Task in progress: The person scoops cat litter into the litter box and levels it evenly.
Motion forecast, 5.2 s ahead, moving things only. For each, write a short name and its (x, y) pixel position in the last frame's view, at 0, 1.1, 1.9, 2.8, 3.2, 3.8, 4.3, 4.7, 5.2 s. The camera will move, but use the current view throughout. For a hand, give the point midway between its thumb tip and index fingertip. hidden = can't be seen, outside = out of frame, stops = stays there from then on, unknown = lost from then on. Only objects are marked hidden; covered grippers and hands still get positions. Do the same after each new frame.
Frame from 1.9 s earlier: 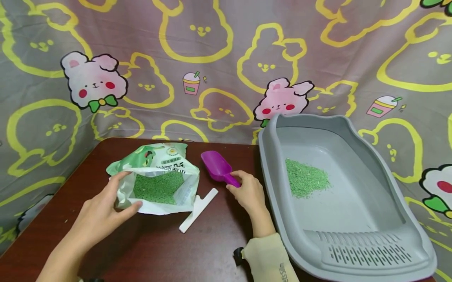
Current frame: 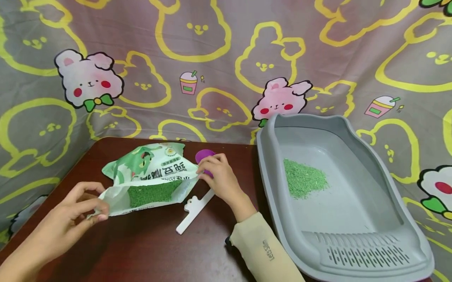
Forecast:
left hand: (106, 219) (112, 198) (161, 189) (158, 192) (158, 192) (168, 192) (161, 191) (152, 195) (125, 204)
right hand: (196, 175) (202, 170) (201, 171) (182, 183) (176, 186) (176, 190) (178, 186) (181, 183) (184, 179)

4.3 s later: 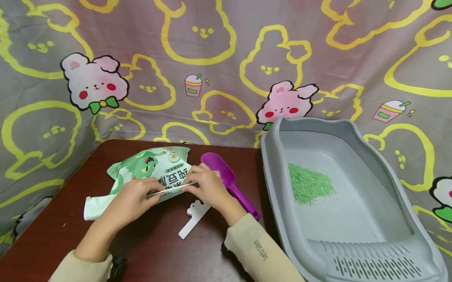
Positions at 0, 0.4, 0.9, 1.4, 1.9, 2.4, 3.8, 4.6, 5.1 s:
white sealing clip: (196, 215) (196, 215) (196, 215) (196, 215) (196, 215) (195, 216) (191, 219) (202, 183) (198, 179)
left hand: (164, 195) (154, 199) (127, 207) (120, 209) (117, 208) stops
right hand: (181, 189) (183, 186) (187, 183) (194, 178) (198, 178) (195, 206) (193, 212) (210, 182) (209, 176)

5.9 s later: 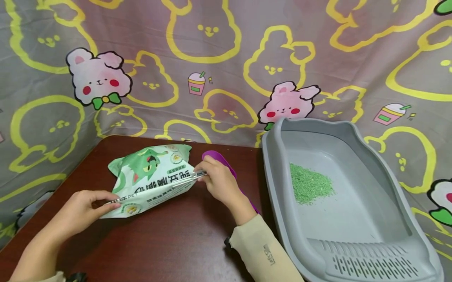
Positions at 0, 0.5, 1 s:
white sealing clip: (189, 179) (180, 182) (169, 185)
right hand: (195, 176) (188, 177) (178, 181)

